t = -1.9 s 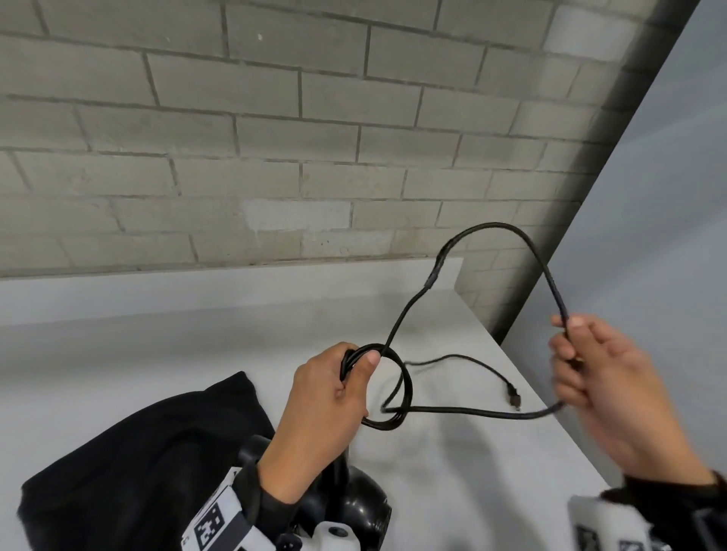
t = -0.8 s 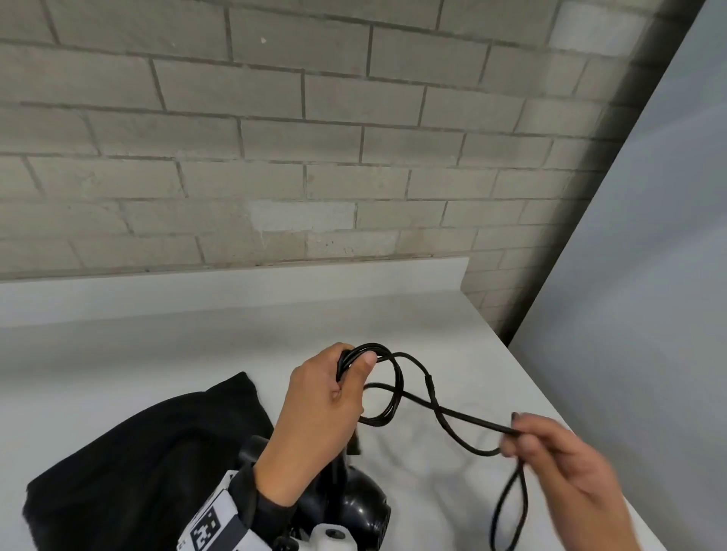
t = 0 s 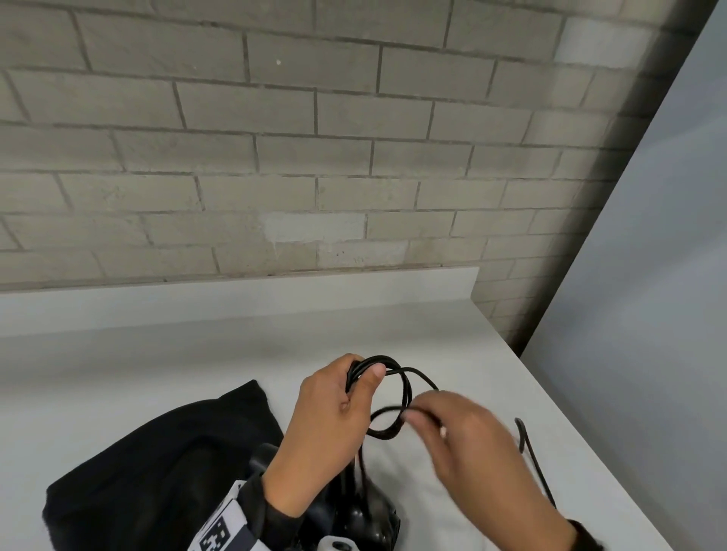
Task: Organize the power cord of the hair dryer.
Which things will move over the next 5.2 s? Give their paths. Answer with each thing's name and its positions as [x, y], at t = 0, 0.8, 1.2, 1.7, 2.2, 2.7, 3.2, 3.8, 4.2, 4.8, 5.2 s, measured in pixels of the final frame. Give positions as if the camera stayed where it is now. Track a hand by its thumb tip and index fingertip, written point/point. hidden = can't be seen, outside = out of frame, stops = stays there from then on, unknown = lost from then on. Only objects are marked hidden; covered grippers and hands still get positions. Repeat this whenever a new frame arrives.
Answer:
black hair dryer power cord: [384, 394] [388, 396] [388, 396] [406, 411] [392, 402] [399, 409] [389, 393] [402, 405] [393, 396] [397, 397] [401, 390]
left hand: [381, 363]/[379, 386] [379, 364]/[377, 389] [403, 384]/[383, 391] [406, 393]/[398, 403] [374, 377]/[373, 407] [378, 375]/[390, 398] [368, 359]/[379, 391] [379, 367]/[389, 373] [369, 356]/[378, 384] [368, 363]/[376, 372] [376, 360]/[380, 365]
right hand: [404, 408]/[403, 413] [441, 427]/[450, 406] [443, 388]/[439, 384] [384, 334]/[384, 343] [396, 353]/[380, 369] [390, 426]/[391, 410] [392, 417]/[394, 396] [450, 408]/[421, 414] [399, 457]/[396, 414] [457, 387]/[448, 403] [477, 494]/[468, 363]

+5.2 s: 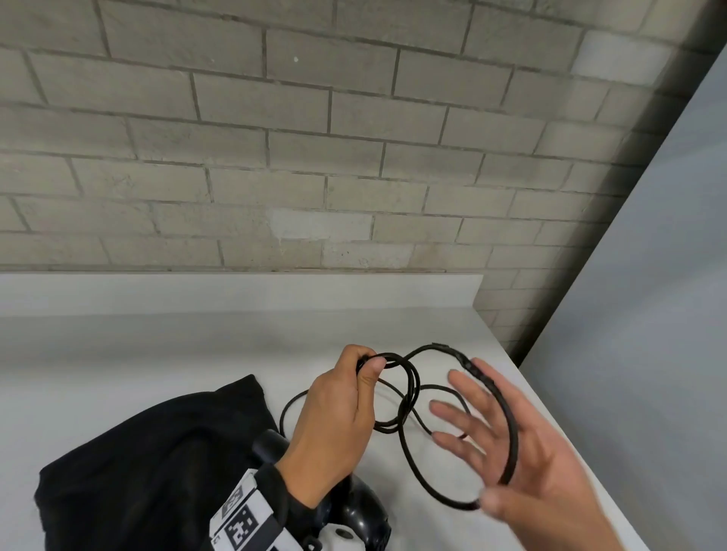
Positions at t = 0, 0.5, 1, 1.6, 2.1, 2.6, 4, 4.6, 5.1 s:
black hair dryer power cord: [400, 393] [398, 391] [386, 387] [383, 384] [382, 384] [383, 381] [385, 384] [379, 377] [391, 385]
left hand: [377, 361]/[380, 367] [378, 358]/[383, 369] [364, 357]/[372, 368] [367, 354]/[373, 361] [363, 352]/[369, 359] [368, 350]/[374, 358] [365, 351]/[370, 363] [369, 357]/[367, 354] [399, 386]/[383, 373]
right hand: [472, 502]/[469, 371] [398, 482]/[391, 459] [679, 436]/[617, 436] [380, 425]/[386, 393] [647, 479]/[605, 486] [380, 428]/[385, 396] [434, 465]/[441, 468] [456, 400]/[444, 400] [409, 316]/[403, 315]

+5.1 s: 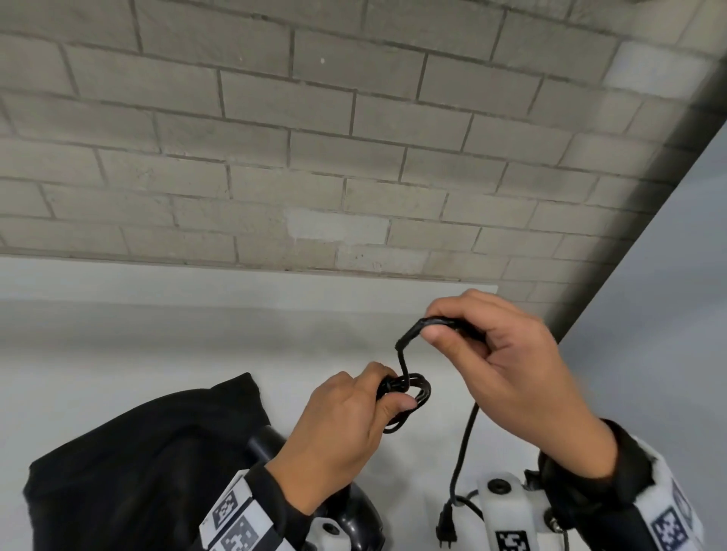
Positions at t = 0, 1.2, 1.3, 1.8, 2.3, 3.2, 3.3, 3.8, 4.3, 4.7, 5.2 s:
black hair dryer power cord: [404, 398] [396, 405] [398, 404] [396, 406] [395, 399] [405, 407] [407, 408] [402, 398] [397, 394] [397, 395] [391, 391]
left hand: [413, 399]/[395, 382] [385, 375]/[388, 393] [383, 377]/[384, 386] [385, 364]/[397, 378] [382, 364]/[388, 387] [387, 368]/[387, 371] [387, 366]/[389, 367] [389, 361]/[388, 377] [385, 359]/[386, 377] [385, 359]/[388, 373] [382, 357]/[385, 365]
right hand: [427, 329]/[422, 327] [394, 414]/[383, 387] [395, 413]/[382, 385] [387, 418]/[390, 380] [377, 427]/[381, 416] [458, 403]/[440, 408] [503, 412]/[455, 393] [403, 473]/[415, 421] [649, 465]/[581, 432] [606, 456]/[614, 459] [392, 426]/[381, 432]

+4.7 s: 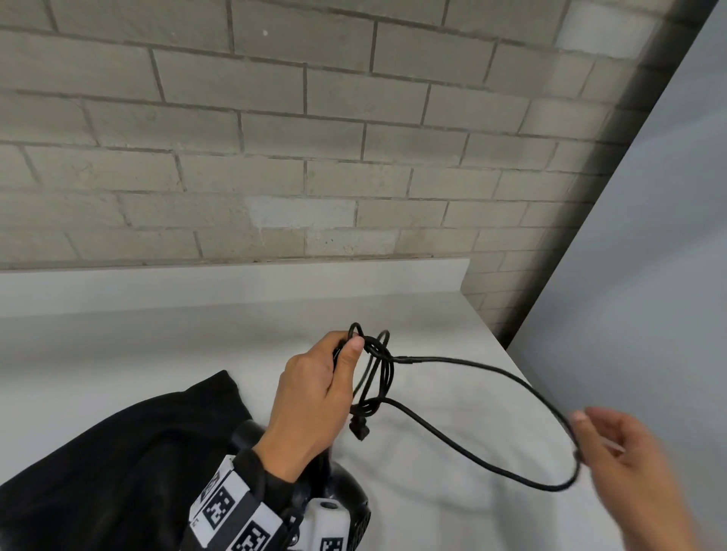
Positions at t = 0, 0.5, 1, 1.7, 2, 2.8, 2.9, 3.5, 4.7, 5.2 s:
black hair dryer power cord: [373, 375] [365, 372] [372, 373] [373, 373] [366, 377] [368, 376] [368, 376] [358, 377] [368, 402] [372, 411]
left hand: [354, 341]/[361, 355] [351, 339]/[358, 347] [355, 339]/[361, 344] [361, 339]/[363, 342] [354, 343]/[360, 346] [355, 345]/[359, 347] [353, 344]/[360, 349] [349, 351]/[355, 319] [373, 387]/[358, 373] [360, 376]/[346, 394]
right hand: [575, 409]/[582, 411] [369, 406]/[358, 414] [635, 458]/[599, 442] [381, 433]/[380, 405] [371, 412]/[370, 430] [476, 438]/[477, 423] [430, 420]/[437, 396] [382, 401]/[376, 386] [387, 342]/[377, 332] [361, 357]/[352, 366]

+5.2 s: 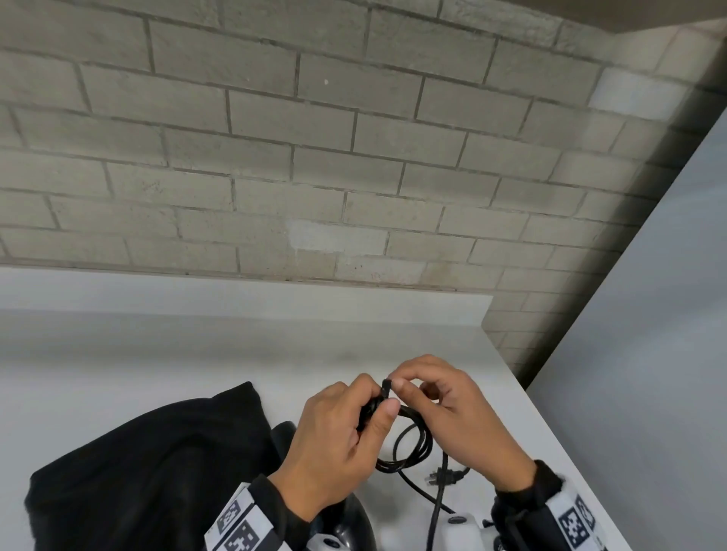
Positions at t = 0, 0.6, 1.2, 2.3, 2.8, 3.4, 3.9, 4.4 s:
black hair dryer power cord: [402, 434] [393, 424] [391, 430] [392, 426] [393, 419] [392, 423] [410, 431] [397, 414]
left hand: [395, 398]/[378, 415] [388, 394]/[384, 347] [389, 396]/[389, 384] [384, 398]/[384, 381] [386, 395]/[385, 380] [390, 400]/[381, 384] [401, 394]/[392, 378] [389, 392]/[382, 370]
right hand: [393, 381]/[384, 388] [388, 418]/[379, 414] [383, 428]/[381, 443] [389, 444]/[379, 420] [386, 439]/[385, 427] [415, 423]/[408, 447] [452, 380]/[429, 412] [393, 465]/[386, 434]

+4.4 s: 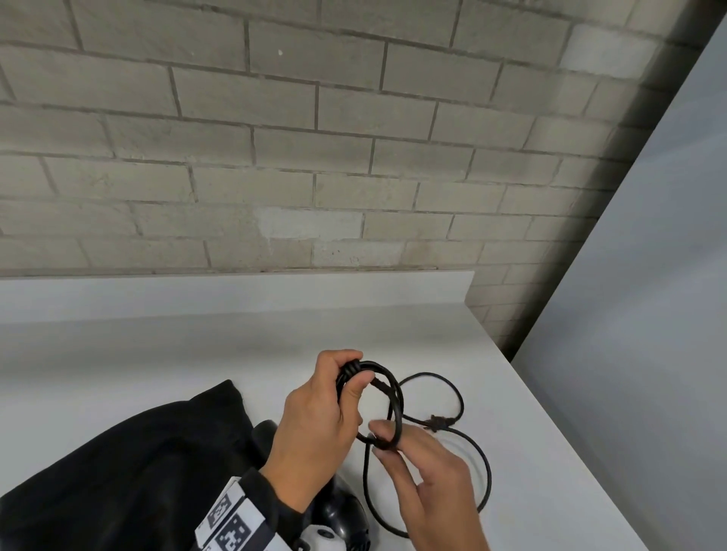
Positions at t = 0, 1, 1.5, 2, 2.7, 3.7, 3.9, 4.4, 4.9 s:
black hair dryer power cord: [377, 403] [384, 405] [370, 394] [371, 390] [369, 389] [371, 410] [373, 414] [370, 423] [361, 418]
left hand: [366, 381]/[359, 359] [369, 372]/[361, 360] [357, 365]/[351, 354] [361, 362]/[352, 350] [359, 364]/[350, 351] [380, 403]/[363, 366] [381, 397]/[364, 372] [366, 399]/[358, 378] [356, 389]/[352, 347]

